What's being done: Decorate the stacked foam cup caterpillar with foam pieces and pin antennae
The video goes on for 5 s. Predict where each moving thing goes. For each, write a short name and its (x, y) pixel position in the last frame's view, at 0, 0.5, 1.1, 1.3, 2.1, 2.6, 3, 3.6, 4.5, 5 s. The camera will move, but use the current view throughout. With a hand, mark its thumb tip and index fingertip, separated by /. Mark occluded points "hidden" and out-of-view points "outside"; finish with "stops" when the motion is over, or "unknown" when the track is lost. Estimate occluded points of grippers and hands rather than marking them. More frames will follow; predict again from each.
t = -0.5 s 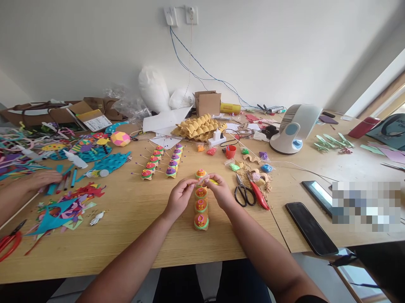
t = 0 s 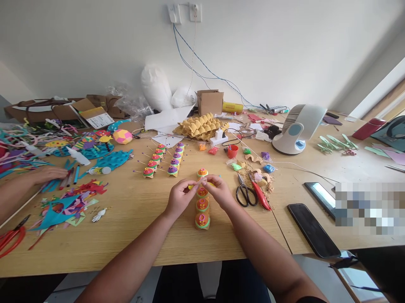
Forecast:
small red plastic cup: (233, 151) (233, 151) (233, 151) (233, 151) (229, 150) (229, 148) (225, 157) (227, 159) (227, 155) (226, 155)
small bag of yellow clay: (209, 183) (211, 184) (223, 178) (226, 177) (230, 177) stops
left hand: (198, 186)/(199, 186) (199, 187)/(200, 188) (196, 183)/(196, 175) (197, 183)/(199, 180) stops
right hand: (202, 182)/(203, 182) (202, 182)/(203, 185) (221, 172)/(219, 174) (225, 175)/(224, 169) (230, 151)/(233, 148) (227, 151)/(228, 152) (228, 166)/(224, 165) (232, 168)/(228, 168) (228, 154)/(228, 156) (228, 155)/(227, 157)

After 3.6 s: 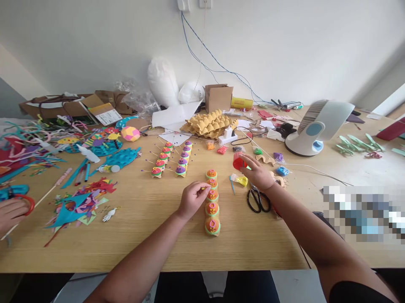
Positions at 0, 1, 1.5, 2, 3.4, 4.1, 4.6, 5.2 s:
small red plastic cup: (239, 162) (238, 156) (237, 156) (237, 156) (238, 156) (240, 156) (242, 148) (245, 151)
right hand: (243, 170)/(239, 170) (238, 155)/(238, 157) (239, 156)/(237, 158) (241, 153)/(238, 155) (242, 154)/(245, 149) (244, 164)/(238, 164) (240, 158)/(234, 157) (246, 153)/(246, 153)

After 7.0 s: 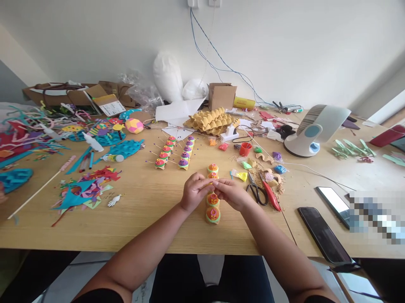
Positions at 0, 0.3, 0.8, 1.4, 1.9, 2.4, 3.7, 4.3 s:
right hand: (213, 182)/(211, 188) (217, 180)/(217, 182) (216, 181)/(213, 186) (215, 185)/(212, 189) (218, 180)/(221, 189) (217, 182)/(216, 192) (216, 183)/(214, 188) (216, 180)/(218, 191)

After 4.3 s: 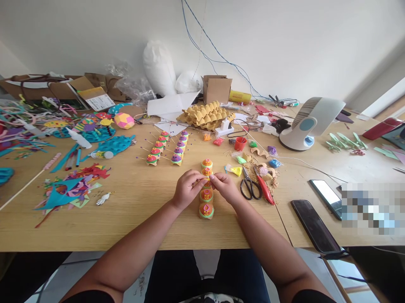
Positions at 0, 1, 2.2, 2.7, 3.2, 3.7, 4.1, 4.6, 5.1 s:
small piece of yellow clay: (208, 178) (209, 178) (214, 177) (215, 172) (211, 179) (206, 181) (208, 179) (208, 178) (208, 183)
right hand: (209, 175)/(211, 187) (209, 175)/(208, 186) (213, 172)/(217, 184) (212, 174)/(210, 169) (208, 178)/(216, 184) (207, 181)/(206, 184) (208, 178)/(208, 184) (213, 175)/(210, 186) (209, 184)/(207, 186)

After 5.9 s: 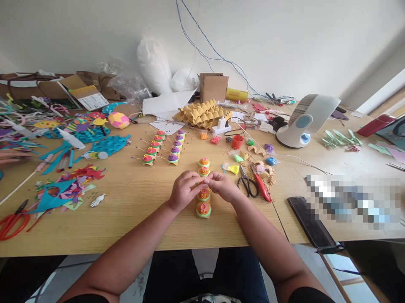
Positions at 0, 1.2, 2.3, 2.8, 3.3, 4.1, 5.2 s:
small piece of yellow clay: hidden hidden (204, 177) (198, 170) (200, 173) (201, 171) (201, 175)
thin wooden toothpick: hidden hidden hidden hidden hidden (225, 153) (215, 175)
left hand: (205, 184)/(207, 178) (204, 183)/(205, 184) (202, 181)/(203, 179) (196, 173)/(199, 169) (199, 175)/(202, 173) (199, 175)/(203, 172) (203, 176)/(203, 171)
right hand: (205, 180)/(209, 182) (205, 180)/(207, 184) (205, 177)/(204, 183) (226, 167)/(227, 162) (226, 151)/(223, 152) (225, 153)/(228, 155) (217, 172)/(219, 172)

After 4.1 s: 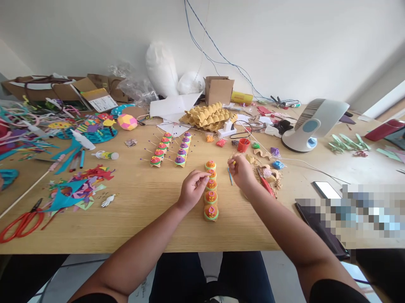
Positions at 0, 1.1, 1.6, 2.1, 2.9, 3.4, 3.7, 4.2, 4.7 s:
thin wooden toothpick: (233, 157) (223, 179) (221, 179) (222, 179) (222, 180) (223, 178) (223, 178) (225, 176) (218, 181)
right hand: (233, 157)/(235, 159) (224, 176)/(227, 176) (224, 176)/(226, 176) (225, 176)/(226, 176) (226, 176)/(228, 176) (226, 176)/(228, 177) (225, 175)/(227, 176) (222, 177)/(223, 178) (217, 181)/(217, 183)

